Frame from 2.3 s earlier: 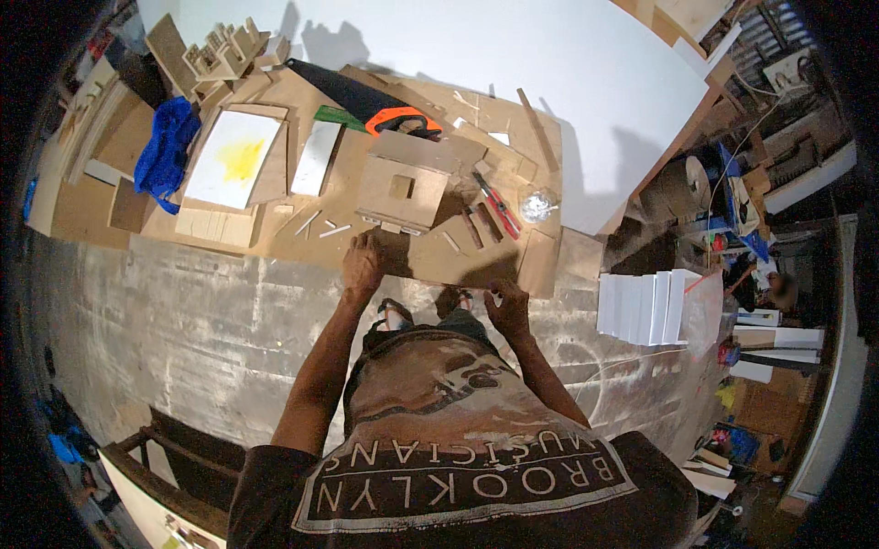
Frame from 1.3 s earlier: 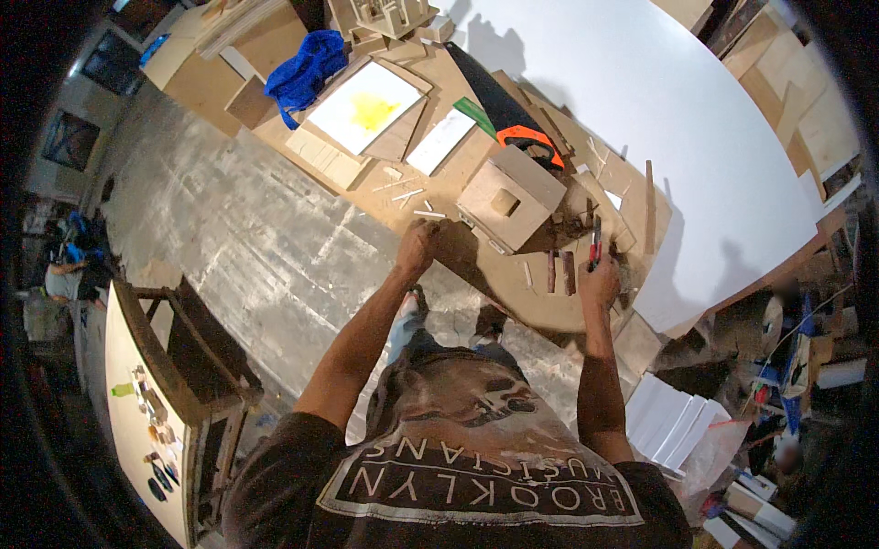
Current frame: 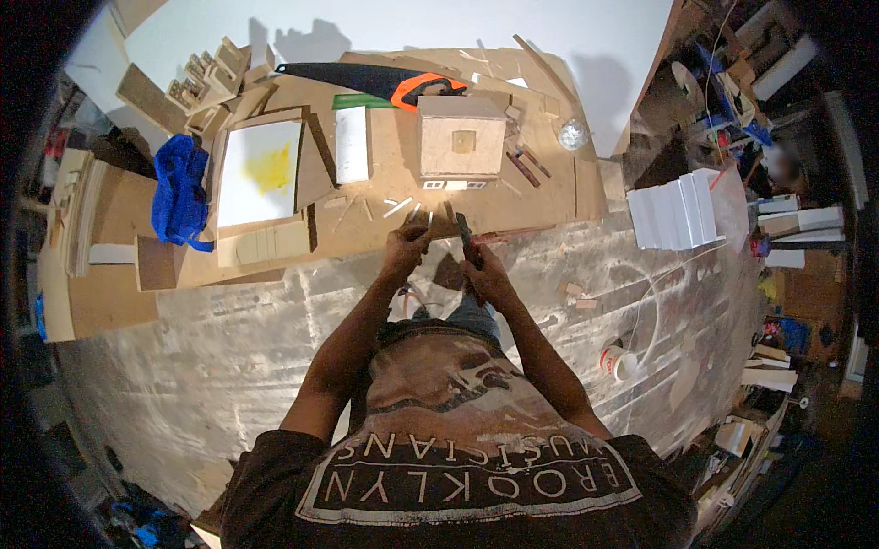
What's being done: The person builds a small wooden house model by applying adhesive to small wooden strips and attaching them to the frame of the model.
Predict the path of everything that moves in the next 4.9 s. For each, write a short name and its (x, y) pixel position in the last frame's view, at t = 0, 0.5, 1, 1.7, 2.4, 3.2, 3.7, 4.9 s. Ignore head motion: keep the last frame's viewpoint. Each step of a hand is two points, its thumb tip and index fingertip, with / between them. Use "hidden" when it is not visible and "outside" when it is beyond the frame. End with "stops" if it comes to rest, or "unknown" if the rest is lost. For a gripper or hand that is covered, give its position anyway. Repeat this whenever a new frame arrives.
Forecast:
red utility knife: (466, 237) (454, 247) (465, 243) (455, 250) (447, 258) (450, 249) (447, 246) (444, 243)
left hand: (428, 233)/(430, 233) (421, 231)/(428, 223) (414, 229)/(422, 218) (416, 228)/(418, 219) (425, 240)/(427, 241) (413, 236)/(427, 216) stops
right hand: (463, 266)/(467, 252) (453, 261)/(456, 249) (464, 257)/(467, 264) (453, 257)/(453, 250) (460, 270)/(453, 267) (448, 262)/(448, 247) (447, 265)/(448, 245) (441, 261)/(443, 246)

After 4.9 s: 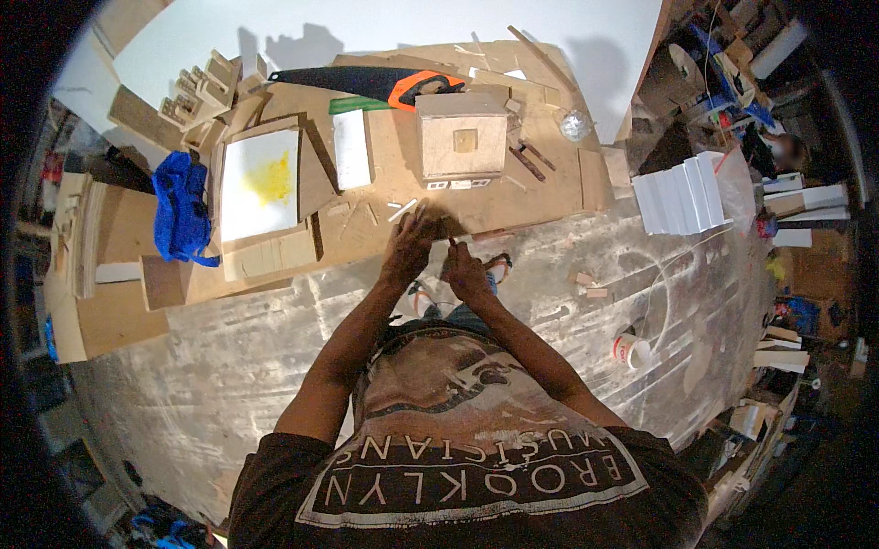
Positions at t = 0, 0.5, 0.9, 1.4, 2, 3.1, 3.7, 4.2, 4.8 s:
left hand: (423, 241)/(434, 218) (426, 243)/(437, 218) (424, 243)/(440, 220) (425, 229)/(439, 212) (431, 227)/(432, 213) (439, 224)/(437, 220) (432, 227)/(436, 220) (420, 226)/(425, 217) (444, 226)/(443, 213)
right hand: (450, 262)/(452, 246) (454, 264)/(454, 247) (453, 266)/(452, 242) (449, 263)/(453, 244) (447, 268)/(448, 249) (450, 263)/(451, 248) (443, 258)/(449, 249) (445, 260)/(451, 255) (462, 256)/(460, 263)

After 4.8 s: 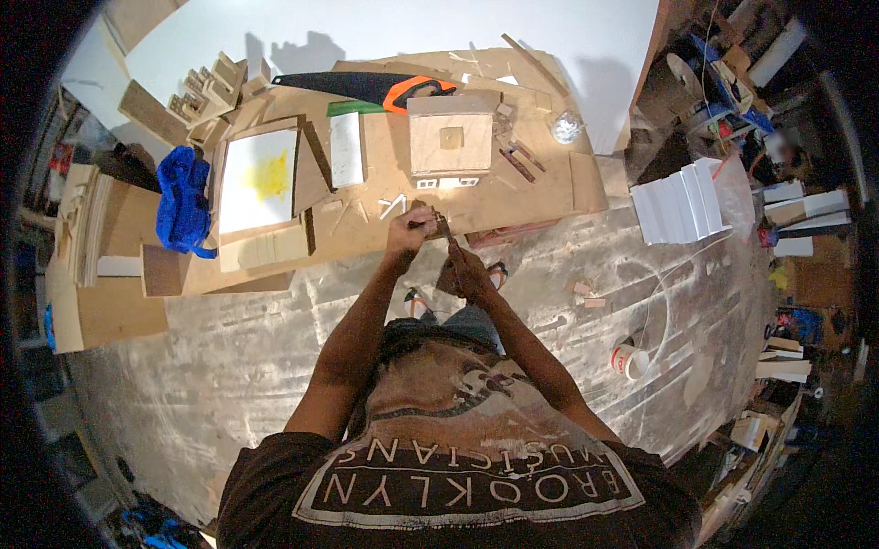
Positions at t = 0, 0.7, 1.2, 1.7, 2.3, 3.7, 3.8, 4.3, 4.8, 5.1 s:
red utility knife: (450, 240) (481, 223) (496, 236) (502, 254) (480, 239) (456, 241) (454, 242) (454, 246) (464, 245) (456, 230)
thin wooden strip: (416, 224) (431, 228) (410, 221) (410, 221) (410, 221) (404, 222) (411, 219) (412, 220) (425, 231) (433, 237)
short pale wooden strip: (438, 218) (451, 245) (466, 245) (467, 209) (472, 216) hidden hidden hidden hidden hidden
left hand: (436, 223)/(435, 212) (447, 227)/(447, 222) (464, 243)/(468, 242) (467, 210)/(469, 206) (466, 212)/(470, 209) (399, 227)/(402, 221) (398, 228)/(401, 222) (399, 231)/(401, 222) (420, 231)/(421, 220) (427, 235)/(428, 236)
right hand: (452, 253)/(451, 261) (464, 231)/(465, 241) (466, 243)/(467, 252) (488, 259)/(487, 265) (482, 238)/(477, 245) (449, 252)/(456, 250) (447, 251)/(453, 247) (442, 256)/(454, 253) (449, 259)/(460, 263) (433, 245)/(436, 237)

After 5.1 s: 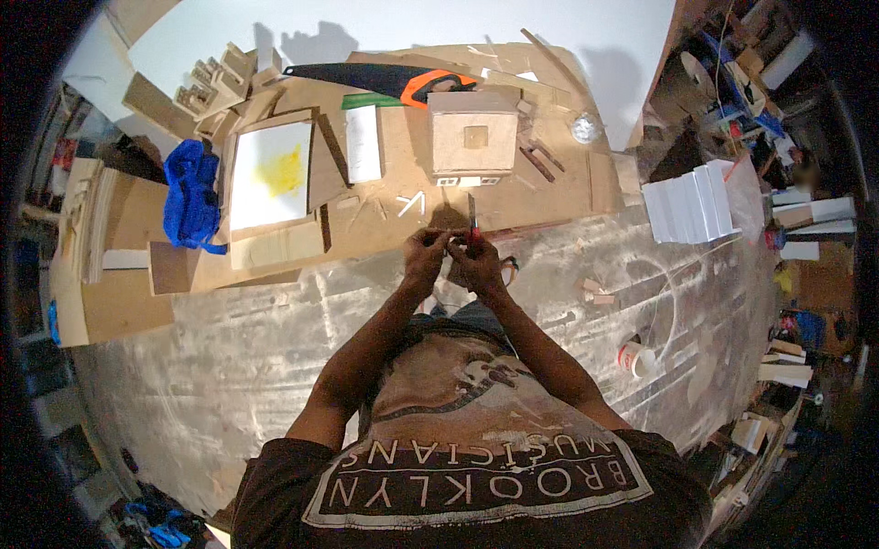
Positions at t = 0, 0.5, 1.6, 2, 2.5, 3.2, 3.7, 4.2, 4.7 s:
red utility knife: (474, 229) (502, 231) (535, 196) (536, 184) (526, 190) (528, 196) stops
thin wooden strip: (450, 236) (470, 239) hidden hidden hidden hidden hidden hidden hidden
left hand: (444, 234)/(445, 234) (464, 236)/(467, 238) (518, 217)/(517, 203) (527, 206)/(531, 192) (511, 211)/(515, 202) (519, 222)/(519, 213) (520, 218)/(514, 207) (517, 210)/(513, 203) (523, 217)/(518, 212)
right hand: (451, 244)/(453, 237) (475, 254)/(473, 252) (534, 207)/(538, 205) (540, 195)/(544, 196) (528, 207)/(531, 203) (526, 206)/(530, 203) stops

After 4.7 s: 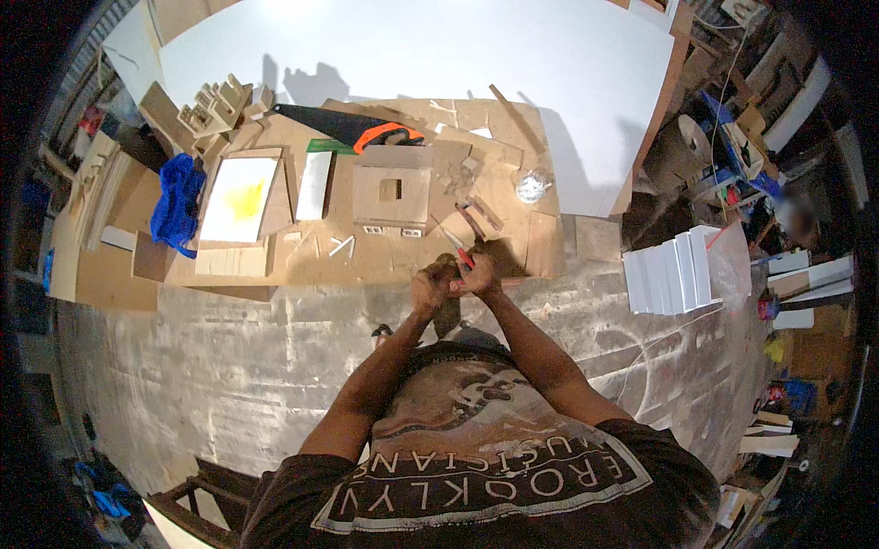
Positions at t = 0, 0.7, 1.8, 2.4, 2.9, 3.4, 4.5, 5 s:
red utility knife: (461, 253) (459, 256) (465, 286) stops
right hand: (458, 262)/(465, 262) (457, 261)/(465, 261) (463, 293)/(454, 301) (460, 295)/(458, 296) (456, 291)/(454, 300) (451, 290)/(453, 303) (452, 299)/(458, 296) (449, 299)/(454, 291)

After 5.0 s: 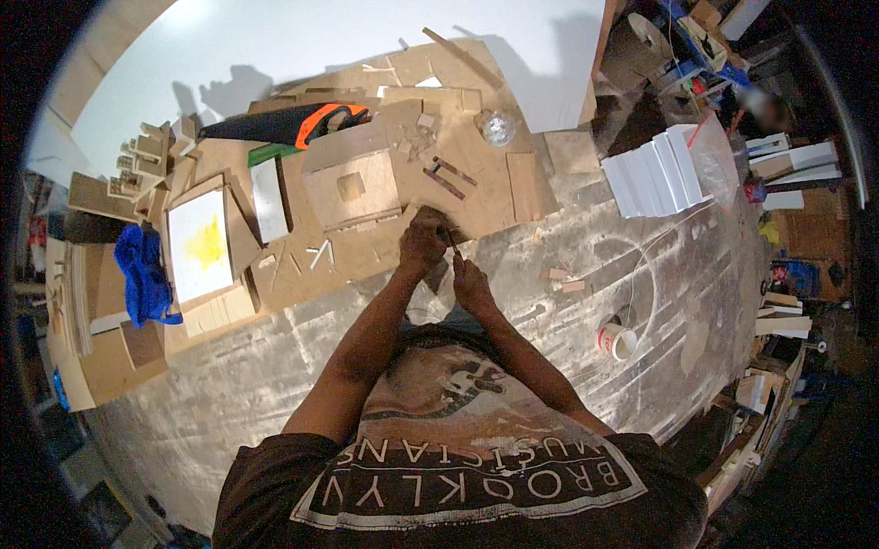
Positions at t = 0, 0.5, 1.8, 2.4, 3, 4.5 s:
red utility knife: (456, 250) (455, 250) (506, 221) (494, 218) (486, 237) (478, 196)
left hand: (441, 235)/(441, 231) (448, 233)/(446, 222) (415, 236)/(416, 226) (408, 248)/(409, 236) (430, 253)/(427, 248) (395, 300)/(386, 296)
right hand: (449, 271)/(451, 260) (453, 270)/(454, 257) (499, 232)/(505, 232) (491, 227)/(496, 222) (486, 244)/(494, 239) (433, 229)/(429, 223)

